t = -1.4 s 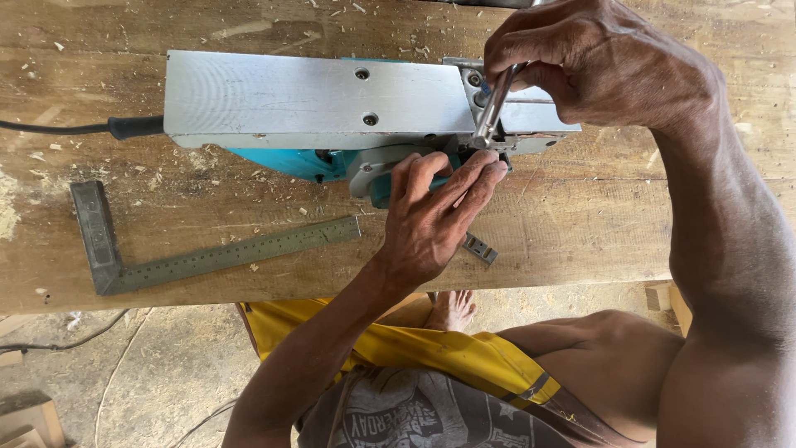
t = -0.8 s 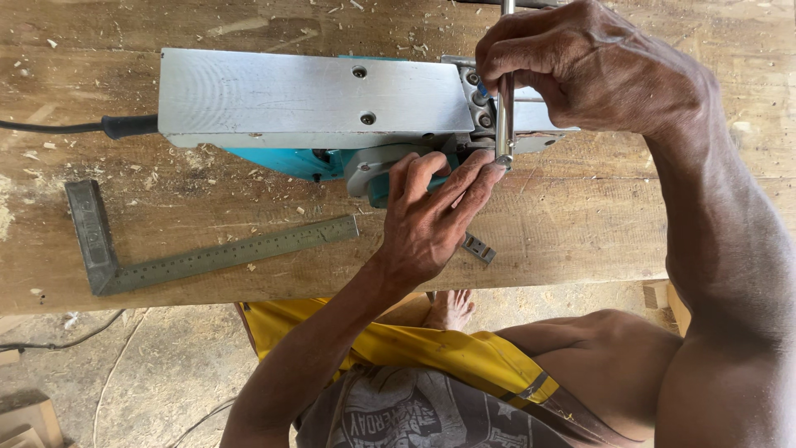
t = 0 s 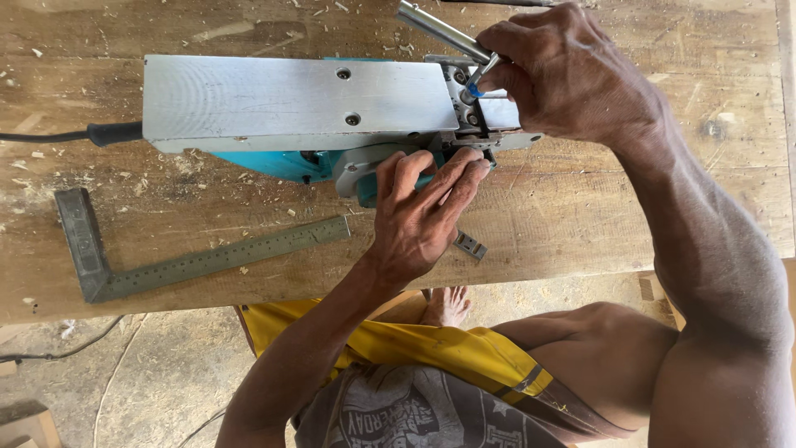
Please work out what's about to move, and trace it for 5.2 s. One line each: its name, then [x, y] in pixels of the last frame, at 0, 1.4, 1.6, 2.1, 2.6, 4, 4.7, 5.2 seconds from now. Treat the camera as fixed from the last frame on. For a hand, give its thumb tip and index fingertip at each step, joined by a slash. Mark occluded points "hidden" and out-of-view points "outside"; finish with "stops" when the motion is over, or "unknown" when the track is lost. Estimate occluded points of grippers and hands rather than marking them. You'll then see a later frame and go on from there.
metal T-handle socket wrench: [488, 60] [496, 30] [496, 22] [486, 32] [341, 46] [439, 53] [440, 51] [448, 79]
teal and silver electric planer: [348, 115] [361, 88] [356, 63] [345, 77] [223, 107] [322, 121] [320, 117] [333, 113]
left hand: [464, 188]/[484, 167] outside/[397, 52] outside/[408, 39] outside/[383, 21] outside/[285, 49] [382, 66]/[378, 69] [381, 62]/[384, 62] [386, 60]/[385, 60]
right hand: [486, 73]/[490, 58] [479, 26]/[484, 7] [469, 16]/[483, 7] [443, 20]/[465, 22] [311, 31]/[335, 28] [414, 56]/[416, 51] [410, 58]/[414, 56] [414, 56]/[436, 77]

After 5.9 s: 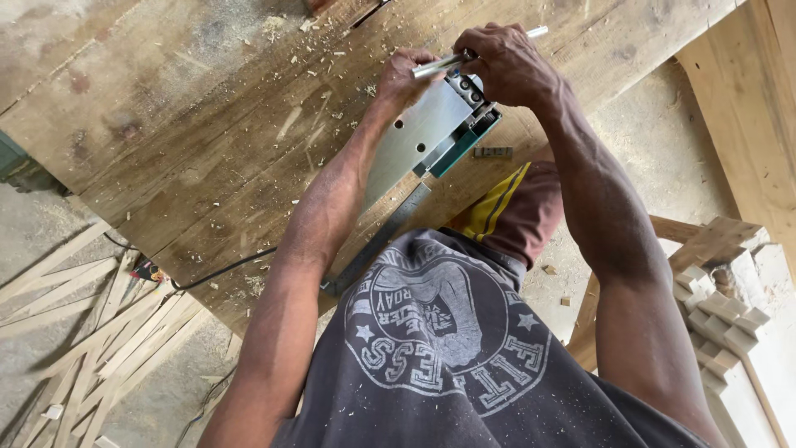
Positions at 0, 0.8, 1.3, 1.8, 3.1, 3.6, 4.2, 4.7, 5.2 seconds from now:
metal T-handle socket wrench: [478, 52] [482, 50] [463, 48] [481, 52] [474, 52] [469, 46] [483, 65] [480, 56] [495, 53]
teal and silver electric planer: [418, 132] [423, 137] [420, 129] [423, 133] [417, 138] [420, 137] [423, 147] [409, 138] [423, 132]
left hand: [439, 67]/[437, 72] [442, 72]/[436, 78] [436, 68]/[431, 80] [438, 74]/[431, 78] [439, 66]/[433, 75] [434, 48]/[420, 77] [433, 50]/[429, 46] [415, 48]/[423, 54] [439, 29]/[439, 18]
right hand: [463, 65]/[463, 60] [466, 68]/[468, 63] [450, 57]/[465, 58] [464, 67]/[464, 64] [458, 65]/[472, 54] [494, 45]/[498, 50] [467, 71]/[474, 64] [501, 61]/[515, 66] [522, 52]/[532, 71]

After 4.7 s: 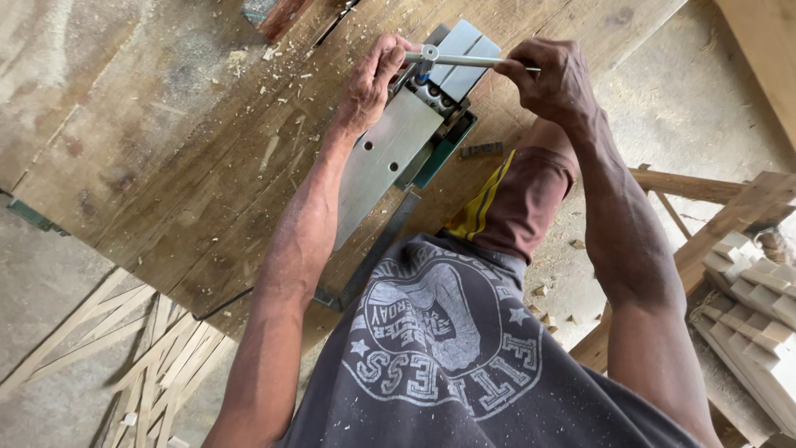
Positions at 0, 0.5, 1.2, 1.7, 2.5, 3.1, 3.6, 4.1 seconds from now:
metal T-handle socket wrench: [468, 61] [484, 57] [492, 60] [487, 51] [486, 62] [517, 78] [501, 91] [493, 102]
teal and silver electric planer: [396, 149] [409, 144] [411, 141] [408, 124] [403, 133] [412, 133] [409, 138] [406, 143]
left hand: [395, 58]/[409, 61] [418, 38]/[424, 21] [429, 51]/[421, 76] [429, 28]/[429, 49] [422, 43]/[431, 32] [448, 74]/[452, 63] [445, 76]/[449, 53] [457, 61]/[461, 56]
right hand: [490, 66]/[507, 69] [515, 54]/[528, 74] [523, 83]/[527, 98] [521, 74]/[526, 90] [450, 65]/[457, 39] [470, 76]/[484, 69] [453, 76]/[471, 66] [465, 89]/[476, 86]

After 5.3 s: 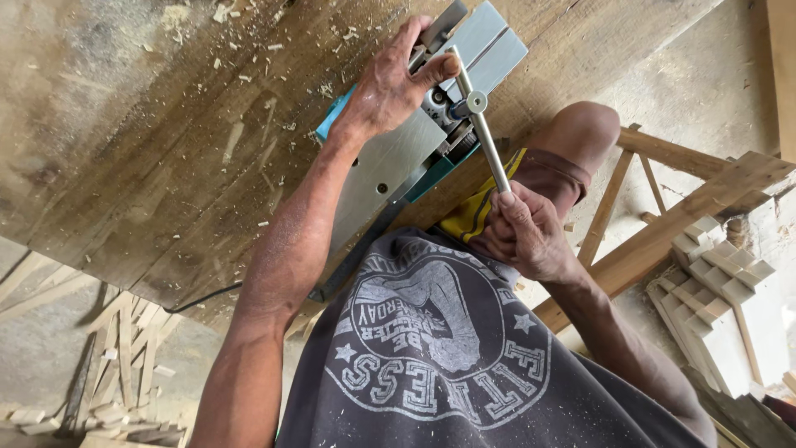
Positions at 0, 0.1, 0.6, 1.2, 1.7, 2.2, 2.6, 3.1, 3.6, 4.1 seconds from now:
metal T-handle socket wrench: [483, 128] [482, 126] [483, 127] [507, 136] [505, 120] [507, 125] [512, 133] [500, 117] [512, 111] [515, 110]
teal and silver electric planer: [391, 164] [391, 162] [395, 167] [390, 188] [390, 183] [392, 175] [394, 191] [392, 186] [402, 175] [402, 171]
left hand: [449, 80]/[436, 25] [453, 75]/[438, 26] [458, 76]/[457, 51] [436, 121]/[419, 119] [419, 109]/[414, 86] [415, 94]/[410, 86] [437, 138]/[439, 106] [432, 126]/[431, 76] [440, 107]/[420, 35] [446, 94]/[441, 51]
right hand: [510, 197]/[499, 214] [507, 197]/[495, 213] [509, 196]/[487, 196] [468, 149]/[471, 115] [458, 141]/[467, 116] [454, 131]/[464, 113] [458, 138]/[474, 120] [538, 137]/[545, 140] [538, 122]/[551, 137] [545, 130]/[550, 150]

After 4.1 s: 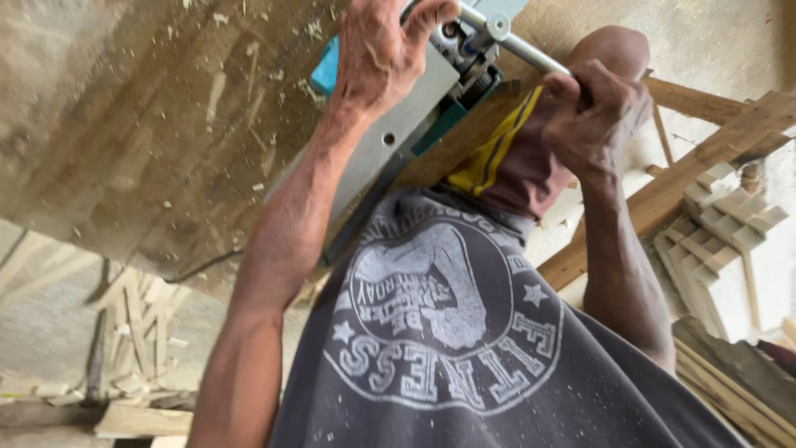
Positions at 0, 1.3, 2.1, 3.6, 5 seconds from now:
metal T-handle socket wrench: [522, 49] [488, 23] [497, 37] [499, 9] [499, 46]
teal and silver electric planer: [393, 119] [394, 130] [395, 118] [417, 144] [394, 124]
left hand: [439, 22]/outside [428, 50]/[426, 31] [421, 38]/[422, 30] [446, 65]/[430, 42] [418, 28]/[416, 1]
right hand: [557, 70]/[563, 94] [438, 54]/[442, 36] [448, 47]/[457, 33] [525, 9]/outside [454, 48]/[466, 29]

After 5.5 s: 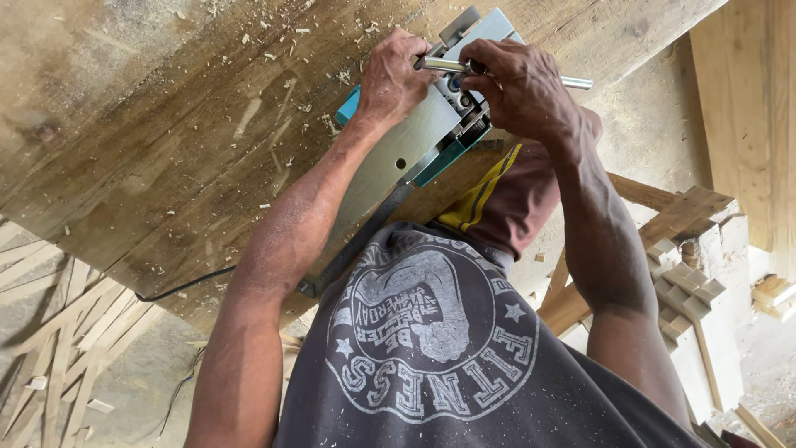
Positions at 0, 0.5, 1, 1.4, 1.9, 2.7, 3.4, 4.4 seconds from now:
metal T-handle socket wrench: [502, 73] [504, 83] [492, 82] [493, 93] [497, 103] [497, 77] [492, 80] [465, 89]
teal and silver electric planer: [405, 144] [405, 140] [398, 146] [404, 156] [408, 158] [409, 153] [412, 153] [386, 158]
left hand: [437, 73]/[429, 63] [442, 63]/[431, 54] [435, 54]/[439, 51] [442, 65]/[434, 70] [444, 70]/[437, 64] [441, 76]/[445, 59] [438, 57]/[418, 80] [412, 52]/[409, 35]
right hand: [459, 80]/[470, 65] [454, 72]/[470, 63] [530, 108]/[525, 118] [530, 115]/[526, 121] [500, 124]/[506, 113] [459, 74]/[469, 63] [518, 107]/[508, 117] [497, 122]/[495, 107]

